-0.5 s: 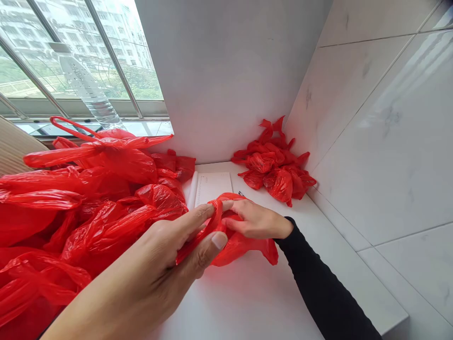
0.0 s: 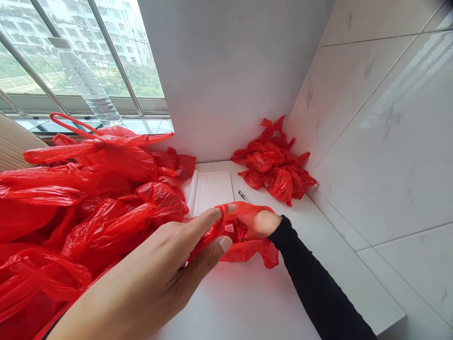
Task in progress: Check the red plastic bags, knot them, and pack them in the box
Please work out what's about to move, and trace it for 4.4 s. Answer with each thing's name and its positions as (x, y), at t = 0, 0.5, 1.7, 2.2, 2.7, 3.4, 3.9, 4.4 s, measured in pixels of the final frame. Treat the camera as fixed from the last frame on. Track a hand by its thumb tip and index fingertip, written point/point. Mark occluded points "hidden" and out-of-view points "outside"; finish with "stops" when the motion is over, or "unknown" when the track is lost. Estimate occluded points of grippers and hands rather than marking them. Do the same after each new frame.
red plastic bag with small packets: (239, 238) (235, 234) (227, 227) (201, 216) (235, 230) (255, 263) (253, 258) (245, 254)
left hand: (212, 250)/(224, 210) (210, 231)/(214, 213) (202, 204)/(202, 204) unknown
right hand: (233, 235)/(221, 225) (230, 213)/(227, 207) (235, 199)/(227, 195) (262, 193)/(252, 178) (284, 177)/(278, 165) (254, 216)/(250, 216) (260, 201)/(258, 194) (260, 228)/(248, 204)

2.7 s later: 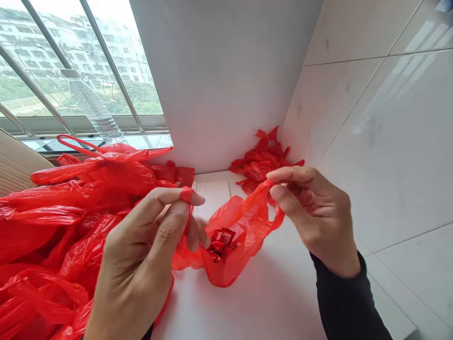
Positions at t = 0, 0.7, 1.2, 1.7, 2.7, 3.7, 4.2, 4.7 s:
red plastic bag with small packets: (228, 246) (246, 278) (245, 273) (237, 268) (264, 297) (262, 295) (245, 278) (226, 256)
left hand: (184, 207)/(190, 203) (236, 233)/(226, 251) (239, 228)/(232, 224) (236, 231)/(231, 246) (281, 315)/(254, 312) (279, 312)/(257, 303) (245, 241)/(239, 263) (227, 218)/(229, 221)
right hand: (273, 192)/(266, 181) (246, 230)/(241, 231) (251, 215)/(248, 210) (250, 243)/(235, 222) (245, 259)/(230, 239) (235, 262)/(228, 235) (238, 227)/(238, 224) (235, 235)/(243, 237)

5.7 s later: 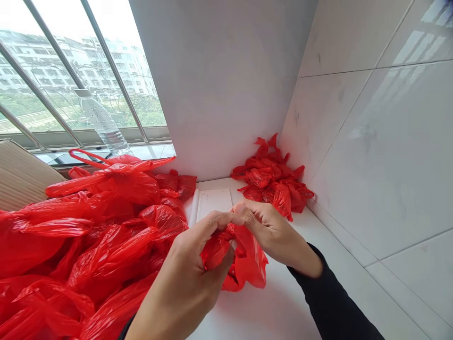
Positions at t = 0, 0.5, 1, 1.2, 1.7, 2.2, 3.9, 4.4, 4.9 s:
red plastic bag with small packets: (239, 259) (236, 266) (243, 274) (238, 273) (236, 249) (236, 247) (229, 233) (228, 240) (226, 247)
left hand: (228, 240)/(240, 225) (216, 227)/(213, 214) (213, 229)/(203, 246) (214, 230)/(208, 239) (218, 223)/(212, 231) (214, 222)/(204, 237) unknown
right hand: (236, 208)/(238, 232) (231, 221)/(231, 234) (234, 227)/(241, 232) (240, 216)/(245, 224) (245, 200)/(246, 212) (248, 193)/(248, 205) (255, 184)/(253, 196) (245, 194)/(257, 206) (243, 198)/(254, 206)

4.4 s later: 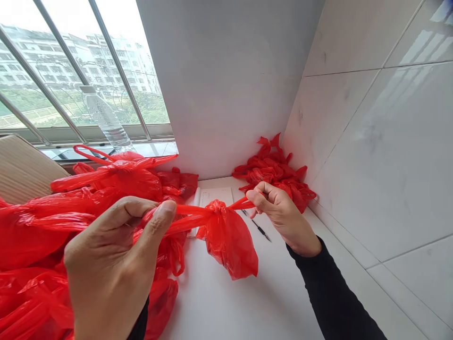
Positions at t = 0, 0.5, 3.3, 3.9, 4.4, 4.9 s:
red plastic bag with small packets: (229, 238) (227, 245) (227, 240) (221, 237) (126, 212) (126, 212)
left hand: (172, 211)/(158, 213) (166, 210)/(155, 216) (155, 214)/(153, 223) (109, 258)/(121, 251) unknown
right hand: (248, 192)/(260, 205) (246, 196)/(257, 204) (272, 184)/(274, 192) (175, 165)/(199, 175) (261, 190)/(263, 184) (285, 202)/(284, 202)

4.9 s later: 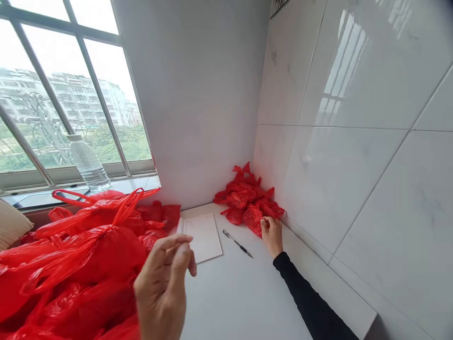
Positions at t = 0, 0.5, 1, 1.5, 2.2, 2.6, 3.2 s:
red plastic bag with small packets: (255, 219) (229, 268) (218, 269) (220, 266) (221, 262) (221, 265) (223, 266)
left hand: (189, 249)/(186, 245) (212, 269)/(215, 255) (203, 269)/(205, 258) (195, 270)/(197, 264) (193, 267)/(194, 261) (198, 270)/(198, 263) (200, 271)/(195, 260)
right hand: (262, 219)/(262, 220) (247, 235)/(237, 238) (234, 264)/(226, 255) (244, 241)/(240, 244) (248, 237)/(245, 240) (238, 250)/(239, 250) (246, 247)/(252, 250)

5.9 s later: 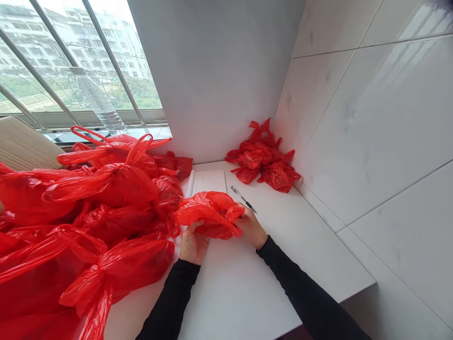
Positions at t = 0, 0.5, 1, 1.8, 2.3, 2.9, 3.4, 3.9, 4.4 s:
left hand: (204, 218)/(202, 210) (195, 212)/(202, 208) (205, 215)/(202, 205) (205, 217)/(207, 205) (199, 212)/(201, 205) (199, 220)/(198, 205) (196, 222)/(196, 206) (192, 221)/(195, 205) (193, 221)/(197, 205)

